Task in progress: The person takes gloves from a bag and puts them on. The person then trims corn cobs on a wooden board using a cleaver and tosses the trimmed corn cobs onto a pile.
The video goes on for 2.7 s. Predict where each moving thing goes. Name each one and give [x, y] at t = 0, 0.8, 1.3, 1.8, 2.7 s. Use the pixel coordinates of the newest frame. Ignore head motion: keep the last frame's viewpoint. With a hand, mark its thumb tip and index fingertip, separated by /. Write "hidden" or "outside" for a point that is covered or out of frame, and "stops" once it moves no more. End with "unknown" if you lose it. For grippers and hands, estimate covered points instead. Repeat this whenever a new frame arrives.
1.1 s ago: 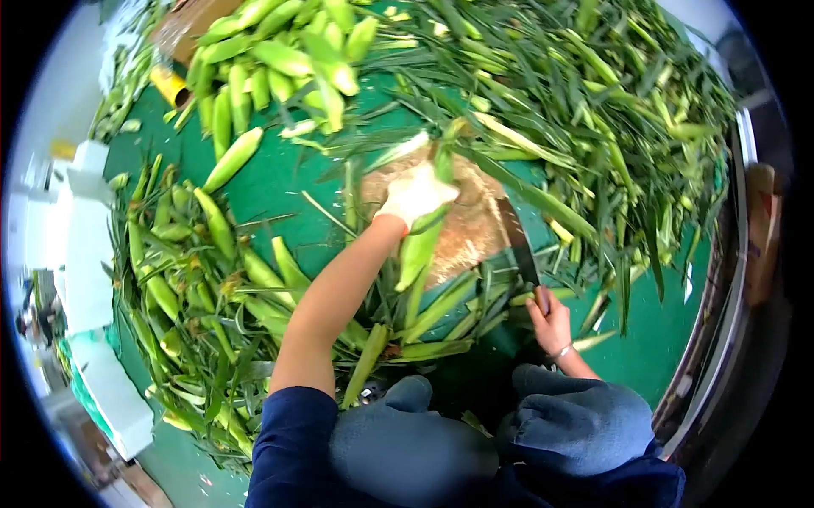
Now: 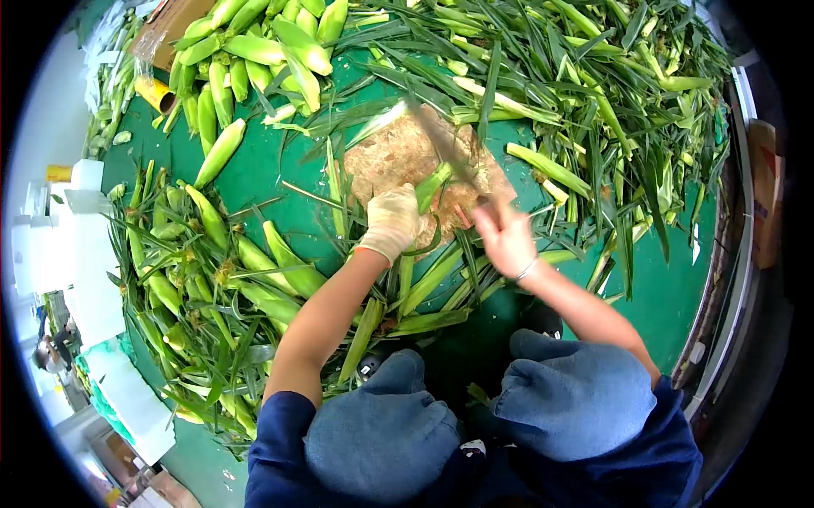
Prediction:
cleaver with wooden handle: [448, 152] [458, 165] [430, 160] [459, 187] [497, 224]
green corn cob in husk: [424, 193] [399, 179] [423, 203] [372, 173] hidden
green corn cob in husk: [296, 267] [296, 267] [296, 267] [296, 267] [329, 224]
left hand: [426, 220]/[406, 199] [380, 203]/[378, 166] [423, 229]/[405, 189] [312, 185]/[320, 175] [353, 254]/[324, 242]
right hand: [483, 213]/[495, 211] [479, 205]/[484, 202] [425, 234]/[442, 227] [646, 192]/[655, 184] [509, 280]/[519, 281]

